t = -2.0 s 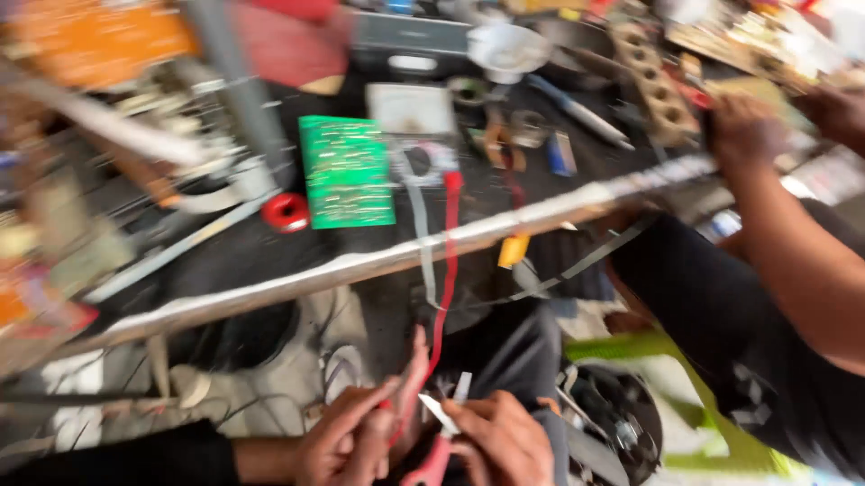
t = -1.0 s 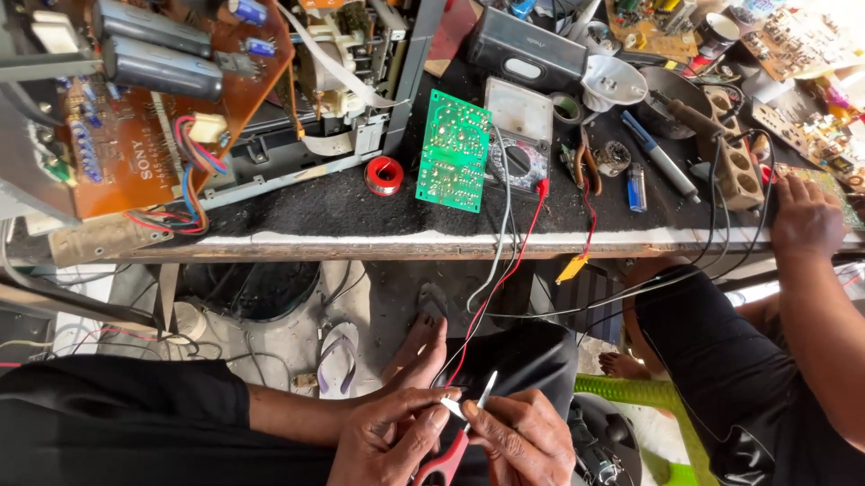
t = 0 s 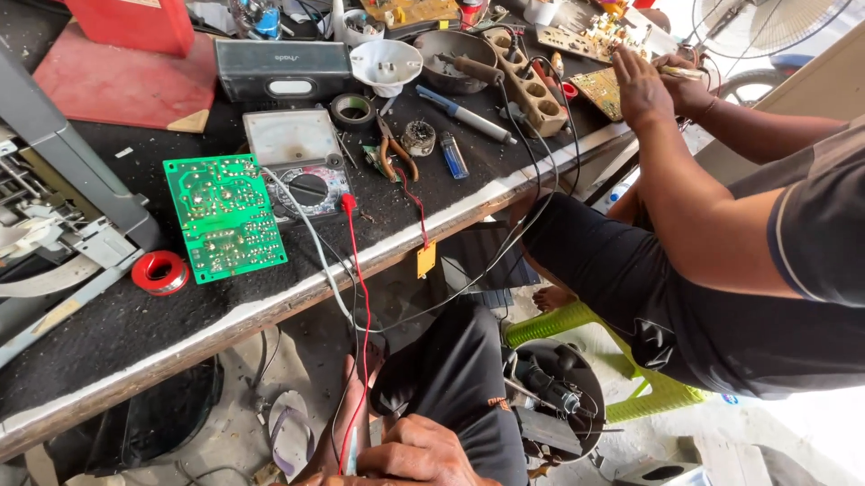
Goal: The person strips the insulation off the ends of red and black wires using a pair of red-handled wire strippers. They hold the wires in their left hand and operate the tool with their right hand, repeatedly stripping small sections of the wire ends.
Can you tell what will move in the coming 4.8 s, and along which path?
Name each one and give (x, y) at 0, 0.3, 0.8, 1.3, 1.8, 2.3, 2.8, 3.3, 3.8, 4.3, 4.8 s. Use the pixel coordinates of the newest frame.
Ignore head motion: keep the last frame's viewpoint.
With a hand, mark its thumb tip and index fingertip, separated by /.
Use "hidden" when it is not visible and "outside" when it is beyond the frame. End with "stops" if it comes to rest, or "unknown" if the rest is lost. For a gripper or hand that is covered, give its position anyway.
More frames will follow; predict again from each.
red-handled scissors: (350, 471) (350, 470) (351, 468) outside outside outside stops
red and black multimeter probe leads: (339, 466) (342, 463) (342, 463) (356, 474) (322, 484) outside outside outside outside stops
left hand: (358, 353)/(398, 461) (362, 374)/(395, 461) (359, 369)/(395, 461) (342, 358)/(377, 364) outside/(345, 450) outside/(348, 442) outside/(338, 452) outside/(331, 458) outside/(341, 461) outside/(343, 456) outside/(340, 451)
right hand: (363, 472)/(361, 466) (361, 469)/(361, 465) (360, 470)/(361, 468) outside/(339, 475) outside/(330, 478) outside/(335, 470) outside/(338, 469) outside/(334, 475) outside/(341, 470) outside/(343, 465) outside/(340, 475)

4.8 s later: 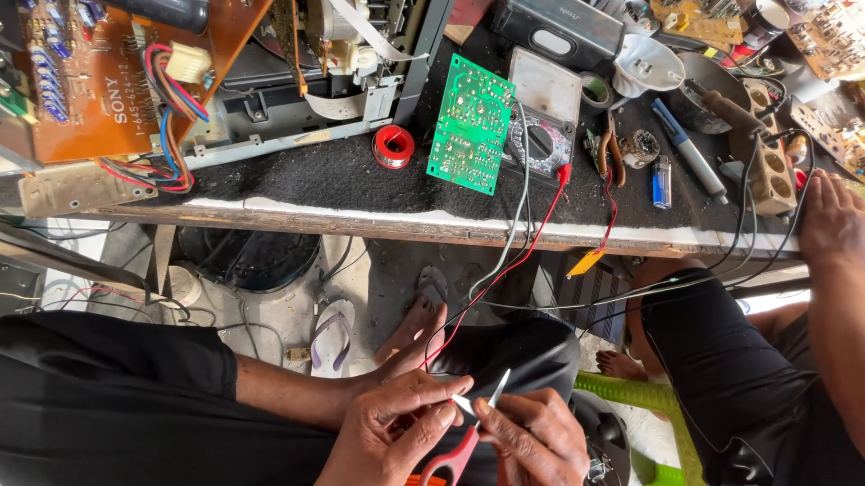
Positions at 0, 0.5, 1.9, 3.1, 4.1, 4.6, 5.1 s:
left hand: (450, 409)/(471, 381) (451, 410)/(469, 383) (456, 418)/(460, 394) (457, 412)/(463, 392) (459, 412)/(465, 401) (461, 416)/(469, 393) (460, 417)/(468, 407)

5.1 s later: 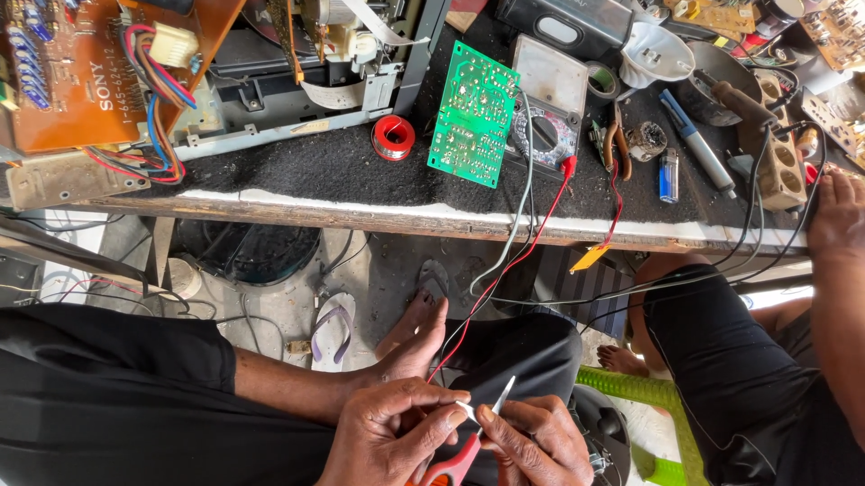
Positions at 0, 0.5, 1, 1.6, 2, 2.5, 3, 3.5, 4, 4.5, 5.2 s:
red-handled scissors: (477, 435) (484, 440) (481, 439) (482, 441) (499, 429) (482, 439) (498, 428) (485, 437) (479, 434) (483, 431) (506, 430)
left hand: (460, 416)/(468, 405) (454, 418)/(460, 407) (459, 421)/(473, 405) (462, 422)/(474, 404) (456, 415)/(472, 399) (455, 416)/(468, 407) (448, 402)/(469, 398) (447, 403)/(466, 398) (453, 411)/(471, 402) (460, 416)/(469, 410) (451, 413)/(472, 401)
right hand: (481, 434)/(479, 407) (489, 442)/(488, 411) (485, 438)/(484, 408) (492, 445)/(482, 412) (506, 433)/(501, 401) (486, 442)/(482, 408) (507, 435)/(500, 400) (491, 440)/(483, 409) (484, 437)/(477, 407) (487, 435)/(479, 405) (507, 427)/(503, 399)

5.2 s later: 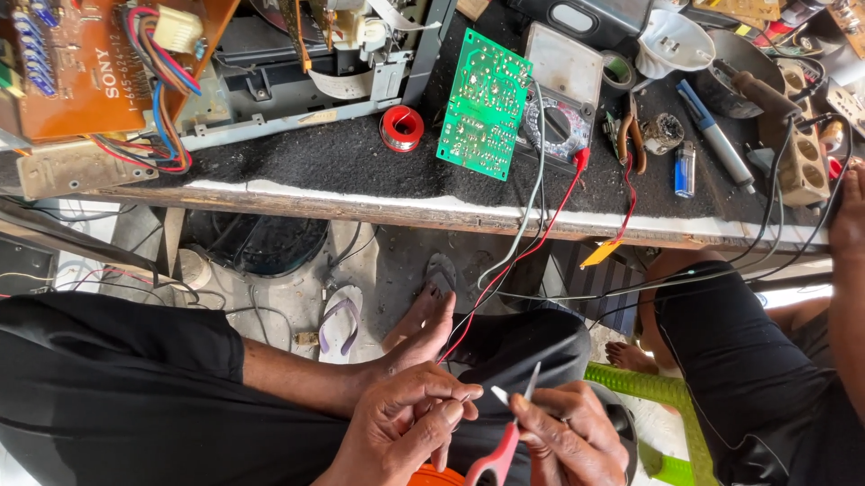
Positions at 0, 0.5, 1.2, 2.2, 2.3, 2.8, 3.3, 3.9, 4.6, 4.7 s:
red-handled scissors: (514, 427) (492, 426) (510, 425) (492, 433) (489, 431) (487, 432) (487, 430) (482, 426) (493, 423) (482, 427)
right hand: (515, 424)/(511, 396) (495, 424)/(489, 400) (512, 427)/(507, 398) (496, 431)/(491, 402) (492, 424)/(487, 401) stops

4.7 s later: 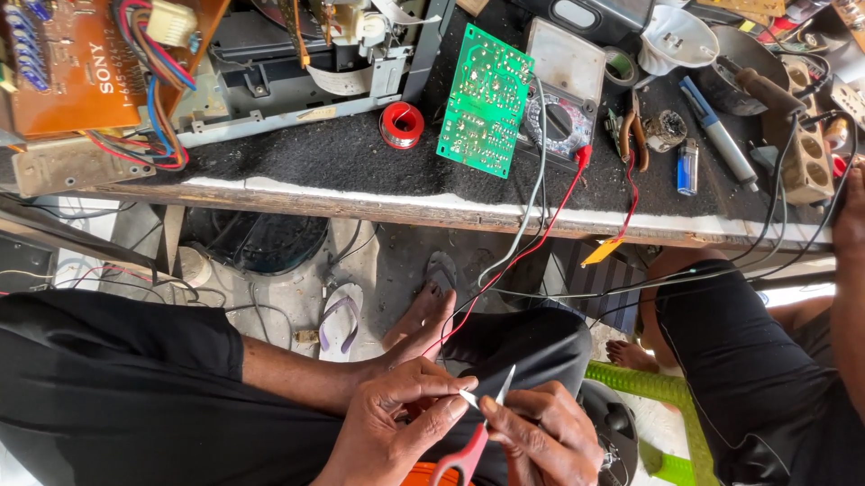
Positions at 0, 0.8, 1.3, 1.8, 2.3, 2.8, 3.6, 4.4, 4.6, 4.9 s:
red-handled scissors: (482, 427) (490, 420) (491, 412) (489, 415) (491, 415) (491, 415) (498, 421) (495, 430) (497, 426) (507, 424)
left hand: (461, 402)/(476, 385) (456, 397)/(474, 382) (463, 402)/(471, 386) (465, 407)/(475, 383) (463, 407)/(473, 380) (468, 410)/(476, 381) (474, 415)/(482, 393) (467, 415)/(475, 396) stops
right hand: (490, 424)/(486, 399) (498, 425)/(495, 393) (497, 421)/(492, 388) (496, 425)/(485, 396) (498, 420)/(489, 394) (500, 424)/(489, 395) (502, 422)/(493, 398) (499, 420)/(494, 401) (502, 426)/(493, 399) (512, 425)/(505, 397)

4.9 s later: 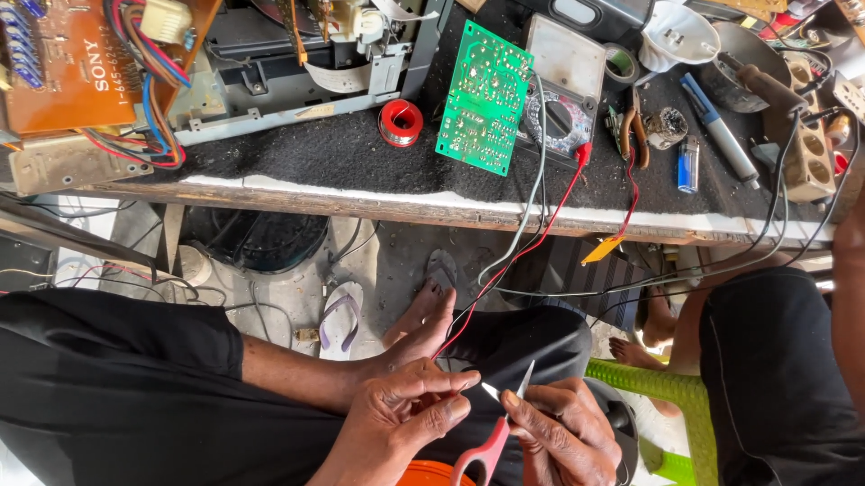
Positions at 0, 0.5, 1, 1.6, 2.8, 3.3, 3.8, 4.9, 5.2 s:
red-handled scissors: (504, 421) (489, 415) (516, 406) (488, 428) (506, 414) (512, 403) (516, 410) (500, 431) (511, 430)
red and black multimeter probe leads: (435, 396) (435, 397) (406, 400) (392, 391) (409, 368) (422, 365) (421, 366) (409, 379) (405, 391)
left hand: (465, 407)/(479, 379) (460, 403)/(479, 374) (412, 348)/(441, 329) (382, 336)/(401, 306) (376, 332)/(377, 299) (388, 341)/(385, 311) (387, 347)/(384, 314) (402, 362)/(406, 301) (404, 372)/(412, 309)
right hand: (509, 422)/(502, 394) (498, 424)/(487, 393) (518, 413)/(519, 357) (433, 437)/(443, 387) (470, 417)/(465, 403) (475, 413)/(470, 385) (473, 411)/(477, 389) (467, 416)/(461, 409) (482, 414)/(478, 389)

